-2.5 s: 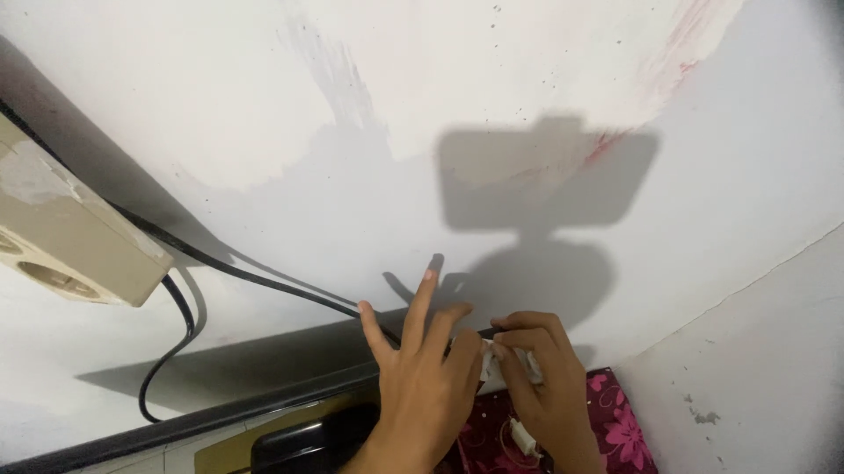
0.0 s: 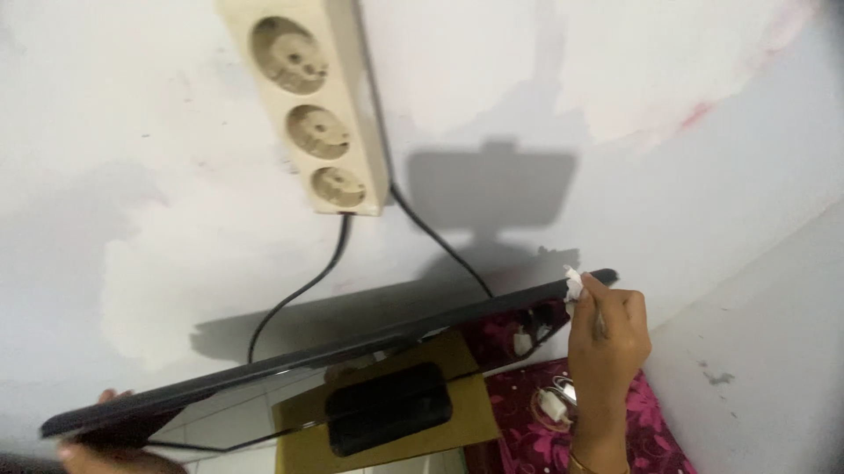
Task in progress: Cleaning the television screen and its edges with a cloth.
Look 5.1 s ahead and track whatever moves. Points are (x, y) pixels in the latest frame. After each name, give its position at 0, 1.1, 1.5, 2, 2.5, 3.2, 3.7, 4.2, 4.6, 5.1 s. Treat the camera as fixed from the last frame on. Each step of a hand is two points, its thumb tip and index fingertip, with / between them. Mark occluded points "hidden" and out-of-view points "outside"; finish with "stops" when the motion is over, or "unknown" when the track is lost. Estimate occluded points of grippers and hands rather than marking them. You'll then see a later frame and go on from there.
white wiping cloth: (574, 284) (241, 385) (353, 377) (431, 400) (411, 416) (418, 408) (426, 402) (265, 415) (165, 431) (166, 434)
black flat-screen television: hidden (383, 367) (333, 373) (346, 375) (349, 357) (366, 355) (370, 352) (340, 341) stops
right hand: (587, 292)/(586, 278) (269, 393)/(261, 364) (367, 367)/(361, 346) (445, 389)/(443, 377) (421, 401)/(424, 391) (431, 379)/(417, 385) (437, 382)/(424, 386) (277, 424)/(278, 406) (176, 432)/(176, 404) (186, 422)/(184, 413)

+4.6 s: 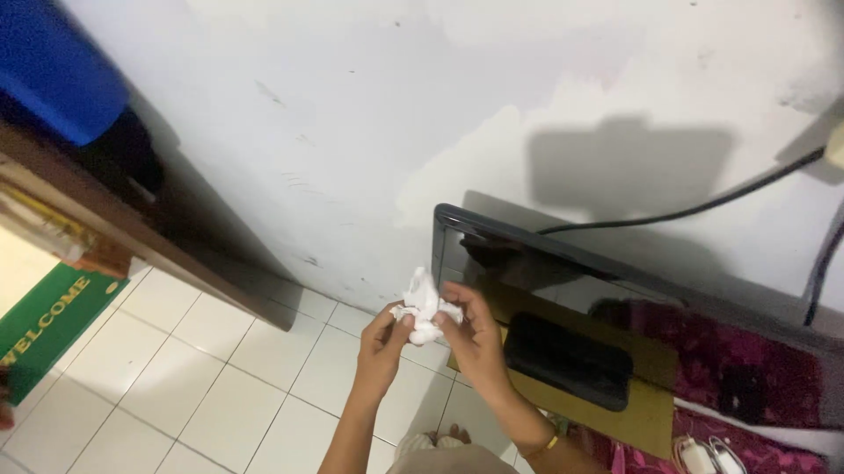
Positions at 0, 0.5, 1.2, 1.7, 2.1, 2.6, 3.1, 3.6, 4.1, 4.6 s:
white wiping cloth: (425, 308) (429, 312) (378, 234) (514, 237) (513, 293) (502, 318) (479, 305) (459, 333) (449, 340) (438, 346)
black flat-screen television: (626, 323) (626, 323) (626, 323) (648, 323) (614, 330) (634, 360) (625, 354) (656, 372) (676, 375) (696, 380)
left hand: (413, 320)/(419, 306) (398, 321)/(405, 312) (381, 248)/(388, 217) (481, 244)/(511, 238) (492, 290)/(516, 285) (473, 313)/(487, 313) (468, 303)/(484, 310) (445, 368)/(467, 339) (436, 378)/(463, 351) (436, 380)/(454, 352)
right hand: (440, 315)/(443, 292) (448, 311)/(445, 303) (453, 296)/(439, 272) (532, 255)/(526, 230) (555, 265)/(556, 247) (545, 269)/(550, 254) (487, 268)/(527, 267) (450, 306)/(508, 299) (454, 324)/(495, 313) (630, 422)/(649, 407)

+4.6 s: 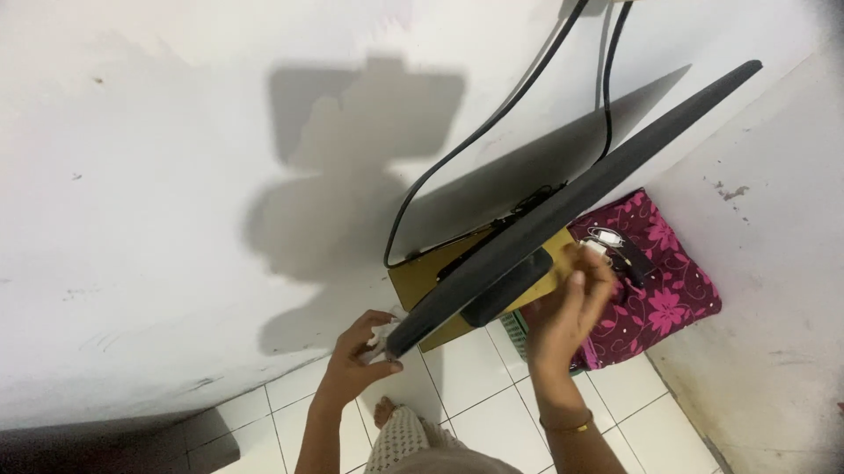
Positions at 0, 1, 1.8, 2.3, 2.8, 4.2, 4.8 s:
white wiping cloth: (382, 340) (422, 305) (429, 286) (455, 306) (473, 304) (466, 304) (576, 209)
black flat-screen television: (561, 217) (572, 257) (564, 274) (589, 298) (588, 298) (519, 241) (515, 263)
left hand: (403, 369)/(399, 333) (404, 324)/(414, 316) (413, 308)/(424, 296) (437, 326)/(449, 314) (452, 322)/(465, 312) (435, 327)/(461, 315) (547, 236)/(571, 214)
right hand: (568, 279)/(569, 258) (474, 293)/(456, 281) (462, 319)/(454, 304) (476, 339)/(471, 319) (481, 340)/(475, 323) (492, 290)/(566, 237) (497, 294)/(576, 247)

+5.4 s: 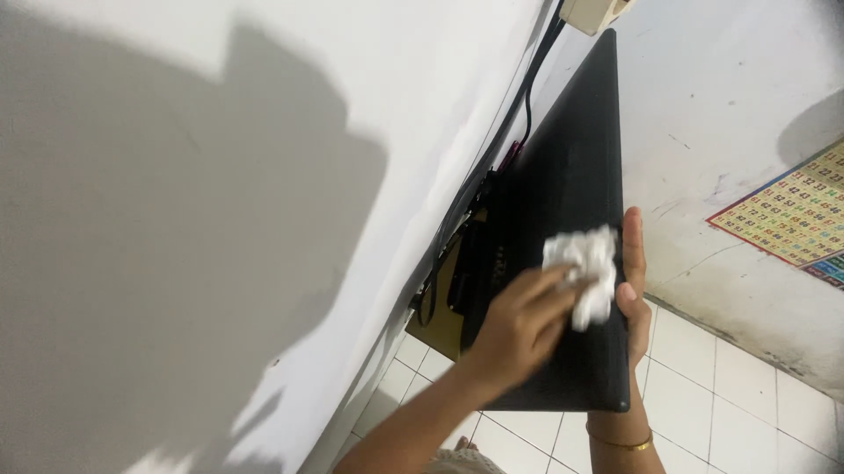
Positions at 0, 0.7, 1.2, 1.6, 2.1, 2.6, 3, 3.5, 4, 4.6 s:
white wiping cloth: (583, 273) (564, 314) (541, 202) (542, 247) (584, 143) (577, 162) (584, 97) (587, 112) (599, 48) (562, 110)
black flat-screen television: (561, 237) (559, 250) (563, 255) (570, 237) (588, 237) (599, 222) (619, 186) (631, 161) (607, 140) (610, 145)
left hand: (562, 307)/(591, 277) (544, 336)/(566, 310) (537, 226)/(541, 211) (534, 270)/(545, 251) (571, 163)/(581, 146) (562, 185)/(571, 165) (573, 115)/(577, 101) (568, 137)/(579, 114) (585, 65)/(590, 50) (556, 117)/(556, 113)
right hand: (621, 290)/(629, 215) (628, 298)/(637, 222) (625, 290)/(632, 216) (630, 276)/(635, 202) (648, 262)/(632, 198) (621, 269)/(593, 212) (625, 258)/(587, 218) (631, 233)/(592, 195) (624, 230)/(580, 204) (627, 233)/(587, 208)

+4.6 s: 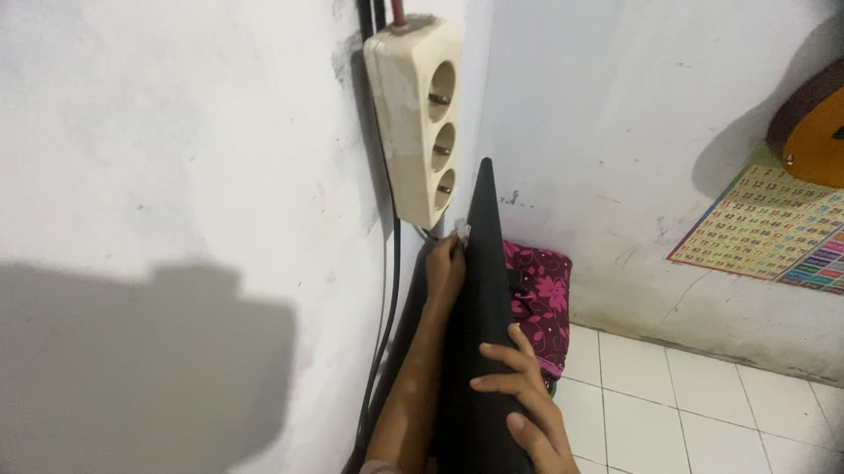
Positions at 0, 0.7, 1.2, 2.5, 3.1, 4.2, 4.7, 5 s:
white wiping cloth: (462, 232) (477, 236) (456, 319) (468, 323) (461, 360) outside (447, 396) (448, 354)
black flat-screen television: (481, 323) (488, 343) (474, 362) (491, 335) (495, 364) (480, 426) (481, 433) (478, 420)
left hand: (458, 241)/(458, 234) (468, 252)/(471, 241) (456, 330)/(456, 322) (460, 354)/(470, 334) (454, 393)/(461, 371) outside (448, 418)/(454, 405) (447, 369)/(449, 358)
right hand: (511, 421)/(478, 386) (518, 416)/(488, 383) (518, 426)/(487, 391) (518, 407)/(483, 386) (522, 417)/(489, 387) (516, 438)/(485, 387) (513, 438)/(485, 380) (511, 431)/(482, 375)

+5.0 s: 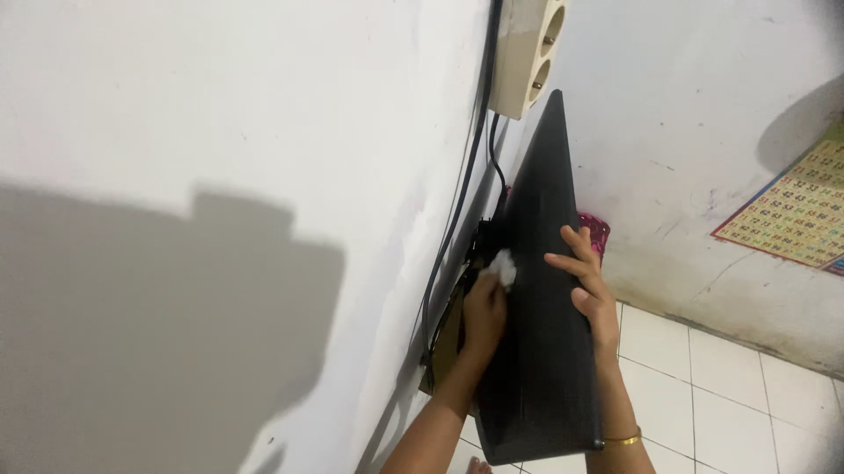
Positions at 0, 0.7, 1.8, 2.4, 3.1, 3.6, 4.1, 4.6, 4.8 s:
white wiping cloth: (501, 270) (535, 349) (559, 272) (514, 251) (509, 198) (495, 241) (493, 267) (490, 324) (487, 345)
black flat-screen television: (543, 290) (538, 276) (549, 273) (544, 276) (546, 262) (539, 255) (546, 260) (560, 302) (562, 315)
left hand: (499, 283)/(501, 274) (521, 372)/(537, 348) (542, 304)/(570, 272) (511, 267)/(515, 256) (499, 213)/(500, 204) (498, 245)/(497, 247) (494, 285)/(497, 274) (491, 344)/(493, 329) (489, 371)/(495, 351)
right hand: (577, 291)/(547, 258) (584, 296)/(553, 266) (585, 285)/(623, 226) (580, 289)/(610, 224) (586, 286)/(605, 223) (587, 299)/(591, 243) (591, 288)/(603, 224) (599, 305)/(611, 237) (605, 314)/(612, 243)

